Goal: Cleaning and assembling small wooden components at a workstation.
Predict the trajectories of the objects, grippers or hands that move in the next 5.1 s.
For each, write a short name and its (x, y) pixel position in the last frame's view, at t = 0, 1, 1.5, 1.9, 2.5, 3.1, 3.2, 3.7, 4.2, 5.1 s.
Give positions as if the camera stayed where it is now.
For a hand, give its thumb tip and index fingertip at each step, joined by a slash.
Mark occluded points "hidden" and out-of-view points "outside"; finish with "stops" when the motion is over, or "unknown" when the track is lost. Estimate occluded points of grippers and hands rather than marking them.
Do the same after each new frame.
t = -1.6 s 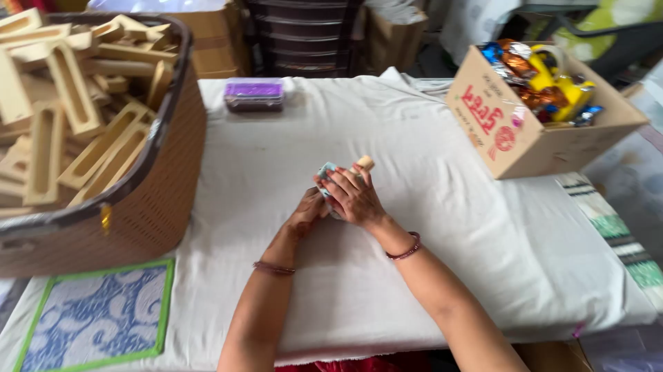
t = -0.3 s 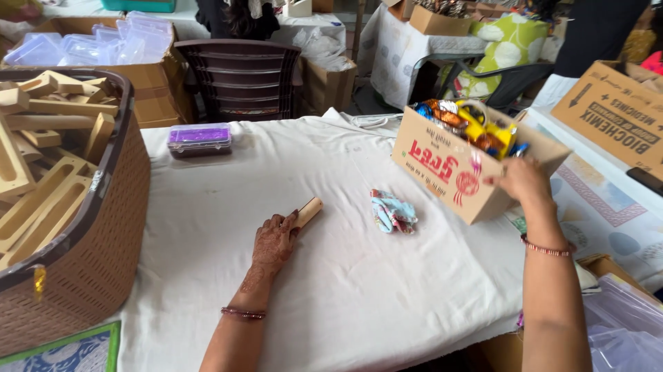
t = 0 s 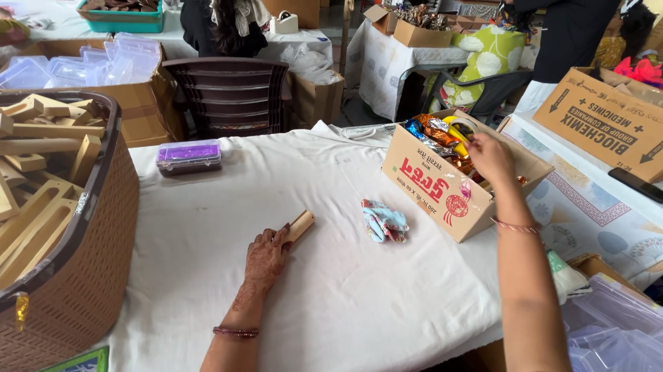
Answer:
slotted light wooden block: (294, 229) (295, 228) (298, 226) (299, 226) (212, 199) (291, 235) (291, 240) (300, 236) (307, 218) (292, 225)
blue foil wrapping sheet: (416, 128) (416, 128) (436, 121) (416, 109) (264, 236) (272, 235) (275, 234) (284, 245) (275, 245) (254, 239)
left hand: (289, 242)/(287, 225) (287, 240)/(285, 223) (289, 240)/(287, 222) (290, 241)/(289, 224) (218, 222)/(196, 209) (284, 248)/(284, 228) (288, 253)/(283, 228) (273, 260)/(258, 210) (303, 270)/(289, 236) (274, 247)/(276, 242)
right hand: (464, 146)/(472, 139) (440, 140)/(446, 137) (466, 122)/(467, 125) (450, 109)/(451, 111) (298, 271)/(297, 267) (301, 241)/(291, 218) (305, 244)/(293, 221) (314, 246)/(315, 231) (316, 226)/(313, 223) (303, 244)/(298, 229)

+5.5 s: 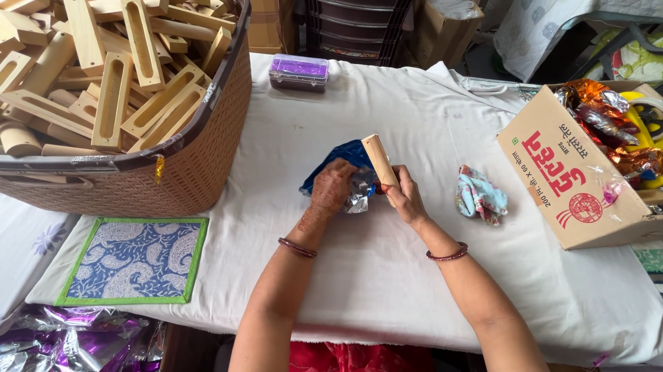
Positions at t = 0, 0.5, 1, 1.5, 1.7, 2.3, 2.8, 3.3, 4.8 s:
slotted light wooden block: (381, 163) (380, 177) (365, 202) (365, 193) (368, 189) (367, 185) hidden hidden (363, 186)
blue foil wrapping sheet: (345, 173) (366, 196) (361, 176) (364, 173) (365, 168) (364, 167) (361, 170) stops
left hand: (351, 174)/(356, 169) (352, 187)/(369, 161) (325, 158)/(329, 153) (353, 176)/(352, 168) (356, 196)/(360, 181) (353, 201)/(350, 191) (342, 182)/(339, 181) (352, 195)/(352, 185) (348, 189)/(355, 177)
right hand: (385, 183)/(385, 172) (386, 181)/(393, 161) (380, 210)/(374, 193) (378, 198)/(378, 184) (378, 190)/(379, 177) (393, 201)/(390, 190) (400, 187)/(401, 185) (399, 174)/(395, 179) (396, 192)/(396, 178)

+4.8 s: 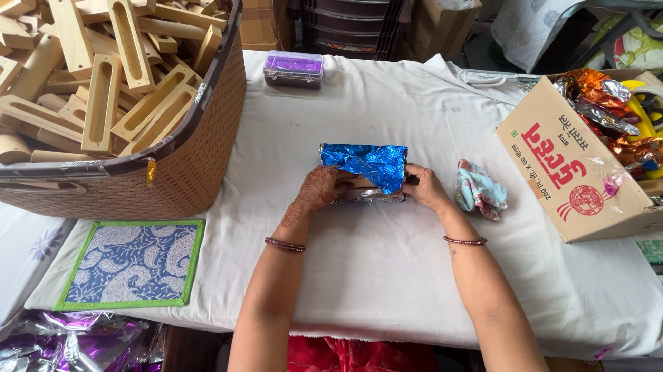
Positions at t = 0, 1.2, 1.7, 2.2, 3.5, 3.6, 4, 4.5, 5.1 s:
blue foil wrapping sheet: (364, 169) (366, 166) (365, 166) (365, 168) (351, 187) (358, 181) (378, 184) (383, 184) (375, 185)
left hand: (346, 186)/(353, 174) (356, 174)/(354, 170) (354, 170)/(349, 168) (353, 172)/(348, 162) (338, 143)/(331, 145) (363, 194)/(360, 182) (365, 217)/(363, 197) (366, 209)/(363, 193) (358, 203)/(361, 186)
right hand: (396, 188)/(395, 174) (396, 173)/(396, 172) (394, 171)/(396, 167) (377, 189)/(366, 174) (377, 217)/(364, 198) (377, 216)/(365, 196) (384, 187)/(379, 179) (413, 201)/(411, 187) (406, 179)/(406, 181)

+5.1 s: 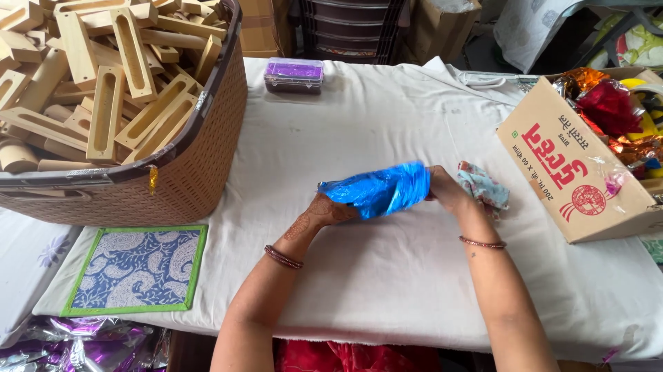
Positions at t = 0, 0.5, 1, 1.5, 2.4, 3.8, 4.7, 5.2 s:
blue foil wrapping sheet: (377, 191) (373, 193) (377, 192) (373, 194) (365, 204) (372, 193) (367, 186) (367, 184)
left hand: (360, 209)/(363, 193) (355, 199)/(352, 196) (359, 212)/(349, 194) (360, 202)/(346, 196) (357, 201)/(344, 202) (357, 204)/(362, 183) (365, 193)/(323, 143) (372, 195)/(363, 168)
right hand: (408, 184)/(408, 187) (382, 214)/(379, 187) (384, 206)/(386, 195) (386, 213)/(388, 191) (386, 217)/(380, 199) (380, 207)/(377, 185) (377, 203)/(375, 183) (363, 210)/(362, 190)

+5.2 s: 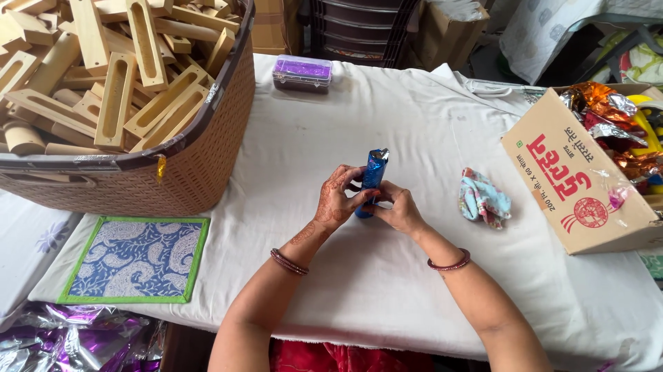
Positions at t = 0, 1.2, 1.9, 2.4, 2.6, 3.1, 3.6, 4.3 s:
blue foil wrapping sheet: (371, 183) (372, 179) (398, 195) (395, 194) (396, 197) (344, 137) (338, 125) (391, 149)
clear plastic hinged box: hidden hidden outside outside outside (620, 235) (359, 165) (359, 165)
left hand: (375, 194)/(368, 166) (372, 192)/(338, 153) (371, 203)/(375, 187) (371, 202)/(373, 187) (371, 207)/(373, 190) (333, 164)/(322, 151) (326, 153)/(314, 139) (322, 149)/(303, 142)
right hand: (365, 208)/(365, 189) (383, 198)/(383, 173) (539, 243)/(558, 232) outside outside (618, 256)/outside (392, 159)/(411, 150) (404, 167)/(413, 150)

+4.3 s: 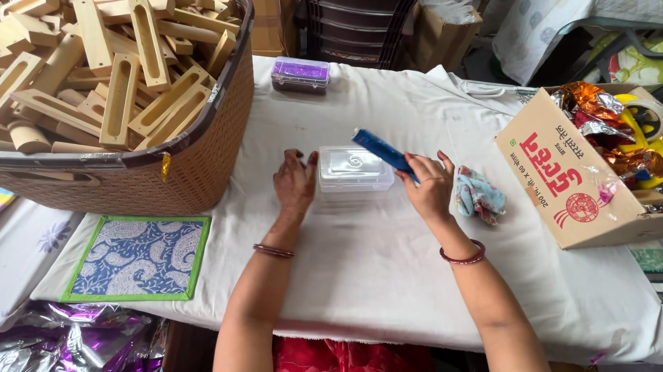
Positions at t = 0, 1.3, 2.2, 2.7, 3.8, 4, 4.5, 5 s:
blue foil wrapping sheet: (385, 154) (349, 157) (332, 164) (339, 162) (338, 162) (344, 162) stops
clear plastic hinged box: (355, 168) (356, 163) (348, 172) (348, 172) (348, 172) (348, 172) (349, 173) (342, 168)
left hand: (318, 153)/(299, 148) (329, 169)/(323, 134) (314, 171)/(308, 154) (317, 171)/(316, 160) (315, 173)/(315, 148) (316, 172)/(321, 156) (317, 174)/(321, 157) (301, 158)/(305, 159)
right hand: (398, 171)/(406, 155) (361, 167)/(363, 150) (358, 169)/(354, 161) (361, 169)/(358, 163) (361, 165)/(354, 158) (368, 162)/(363, 153) (376, 166)/(383, 166) (352, 184)/(352, 173)

